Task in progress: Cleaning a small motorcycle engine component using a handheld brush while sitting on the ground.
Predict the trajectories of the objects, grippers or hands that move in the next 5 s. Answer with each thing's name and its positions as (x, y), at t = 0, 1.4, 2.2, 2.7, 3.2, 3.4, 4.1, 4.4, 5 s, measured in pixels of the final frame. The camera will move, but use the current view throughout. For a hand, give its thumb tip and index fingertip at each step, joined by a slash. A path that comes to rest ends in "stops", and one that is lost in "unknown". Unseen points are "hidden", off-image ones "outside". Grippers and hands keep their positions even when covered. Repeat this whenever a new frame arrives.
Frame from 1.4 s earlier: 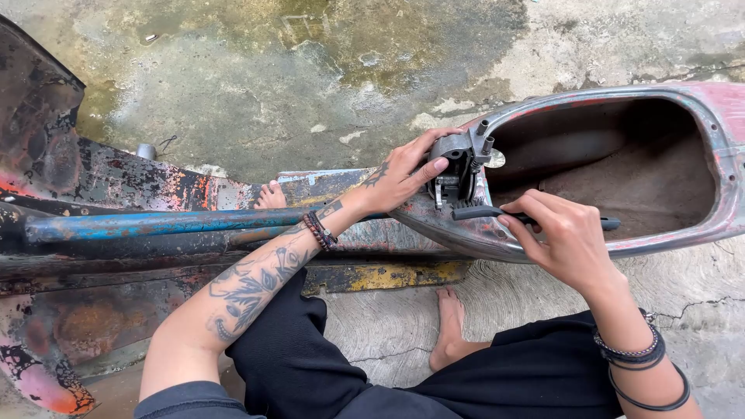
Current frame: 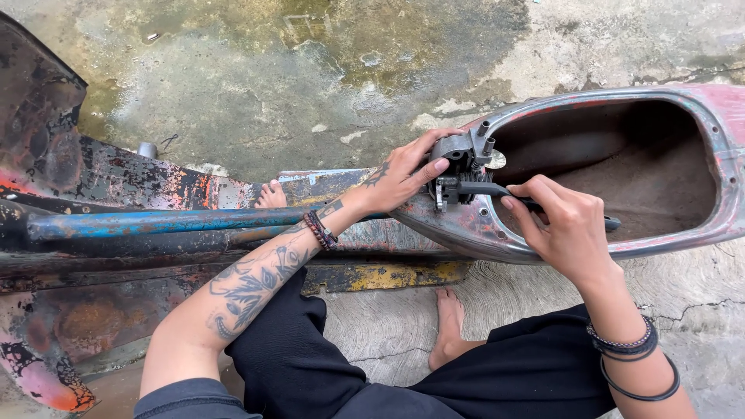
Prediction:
black handheld wire brush: (539, 205) (536, 201) (533, 215) (528, 213) (571, 186) (556, 198) (545, 220) stops
right hand: (507, 196)/(516, 195) (508, 195)/(510, 192) (502, 212)/(505, 207) (500, 217)/(505, 211) (528, 188)/(548, 186) (525, 206)/(535, 202) (507, 216)/(525, 218) (504, 215)/(522, 214) (508, 211)/(528, 218)

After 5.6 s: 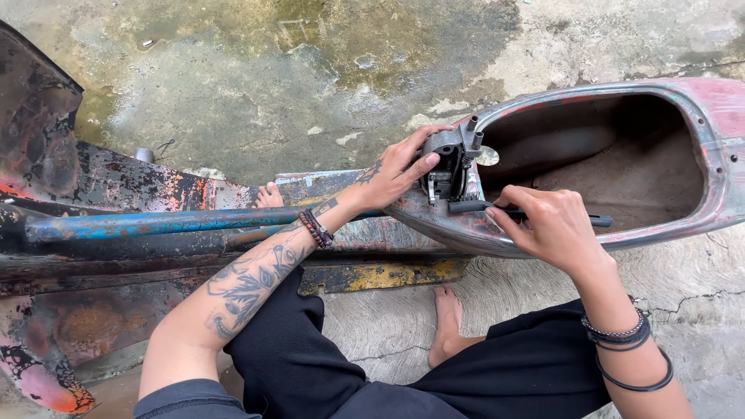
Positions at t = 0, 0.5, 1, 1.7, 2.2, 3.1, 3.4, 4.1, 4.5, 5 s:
black handheld wire brush: (530, 213) (530, 212) (540, 202) (536, 210) (533, 210) (493, 222) (501, 234) (540, 181) (537, 185) (536, 188)
right hand: (495, 211)/(505, 209) (492, 210)/(511, 209) (508, 196)/(515, 193) (498, 202)/(512, 205) (498, 205)/(506, 207) (479, 204)/(485, 212) (479, 216)/(484, 225) (490, 175)/(510, 182) (480, 184)/(512, 188) (483, 177)/(511, 187)

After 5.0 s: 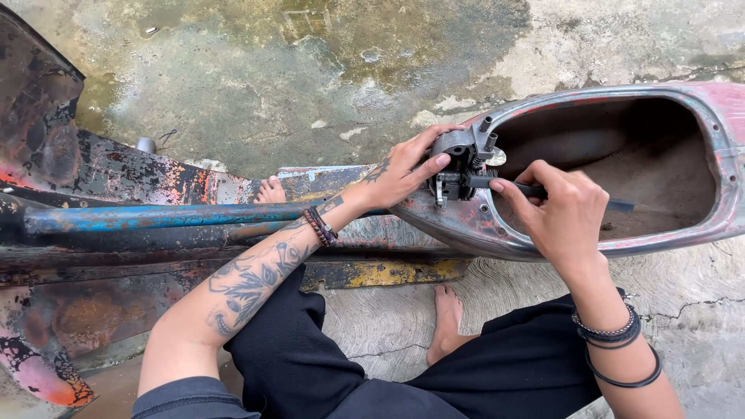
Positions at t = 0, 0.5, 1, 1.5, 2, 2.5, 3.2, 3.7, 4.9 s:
black handheld wire brush: (548, 193) (547, 204) (540, 208) (550, 199) (546, 206) (544, 209) (542, 208) (548, 191) (554, 192)
right hand: (495, 180)/(523, 191) (486, 200)/(523, 203) (488, 203)/(515, 206) (500, 189)/(523, 195) (494, 199)/(520, 202) (491, 203)/(519, 204) (489, 205)/(517, 204) (499, 183)/(524, 188) (504, 182)/(528, 190)

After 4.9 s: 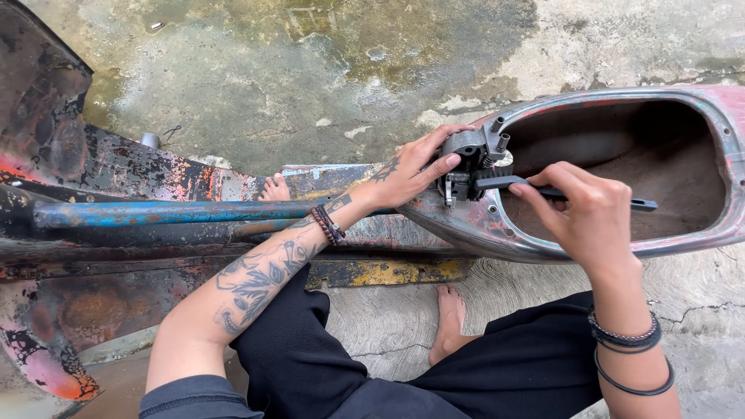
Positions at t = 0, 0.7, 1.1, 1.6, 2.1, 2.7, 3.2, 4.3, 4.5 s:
black handheld wire brush: (565, 194) (562, 191) (552, 192) (575, 192) (567, 196) (557, 208) (557, 203) (551, 204) (523, 227)
right hand: (514, 183)/(538, 192) (521, 179)/(539, 189) (510, 184)/(537, 191) (521, 180)/(555, 193) (517, 182)/(543, 191) (502, 203)/(536, 209) (506, 193)/(541, 203) (515, 201)/(527, 204) (497, 233)/(524, 237)

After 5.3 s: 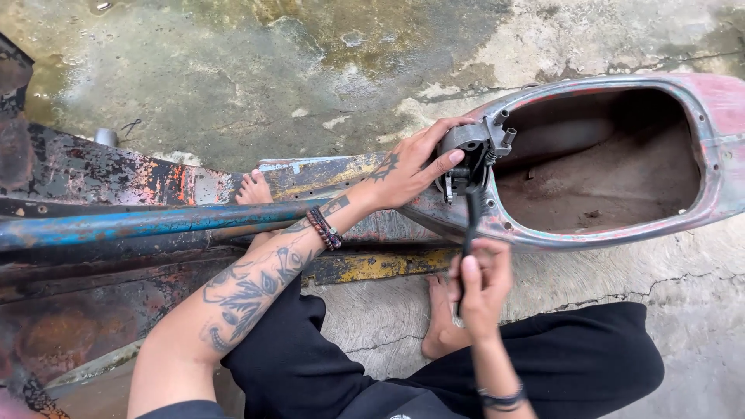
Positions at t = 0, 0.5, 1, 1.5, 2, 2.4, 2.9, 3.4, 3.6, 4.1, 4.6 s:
black handheld wire brush: (468, 242) (443, 224) (440, 233) (555, 224) (522, 235) (529, 239) (532, 228) (517, 227) (532, 237) (522, 232) (518, 236)
grey metal hinge-like component: (476, 152) (469, 153) (471, 153) (475, 154) (480, 155) (483, 161) (478, 161) (481, 160) (479, 162) stops
left hand: (467, 148)/(476, 117) (465, 148)/(474, 115) (465, 149)/(474, 115) (467, 148)/(478, 116) (464, 168)/(469, 114) (480, 228)/(492, 109) (472, 216)/(485, 120) (474, 218)/(487, 125) stops
right hand: (469, 257)/(473, 243) (448, 236)/(451, 228) (447, 241)/(449, 235) (572, 219)/(567, 205) (519, 214)/(520, 175) (525, 216)/(515, 176) (520, 202)/(509, 170) (504, 202)/(497, 170) (515, 217)/(502, 186) (506, 210)/(495, 183) (505, 209)/(495, 184)

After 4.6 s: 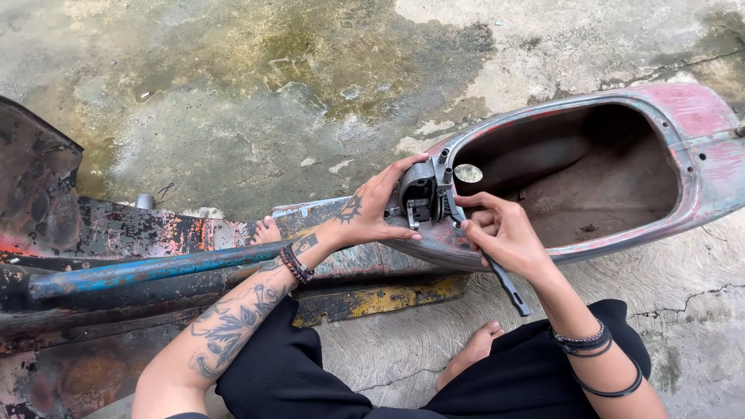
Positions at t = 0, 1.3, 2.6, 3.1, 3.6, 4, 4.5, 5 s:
black handheld wire brush: (482, 249) (504, 265) (483, 262) (498, 267) (492, 265) (501, 280) (490, 261) (452, 266)
left hand: (426, 239)/(428, 154) (424, 238)/(426, 156) (423, 229)/(424, 159) (423, 224)/(424, 159) (422, 226)/(425, 161) (422, 234)/(424, 159) stops
right hand: (465, 225)/(455, 203) (476, 240)/(461, 225) (464, 235)/(456, 208) (473, 242)/(462, 219) (468, 240)/(458, 212) (468, 255)/(458, 235) (469, 235)/(457, 209) (445, 247)/(445, 194)

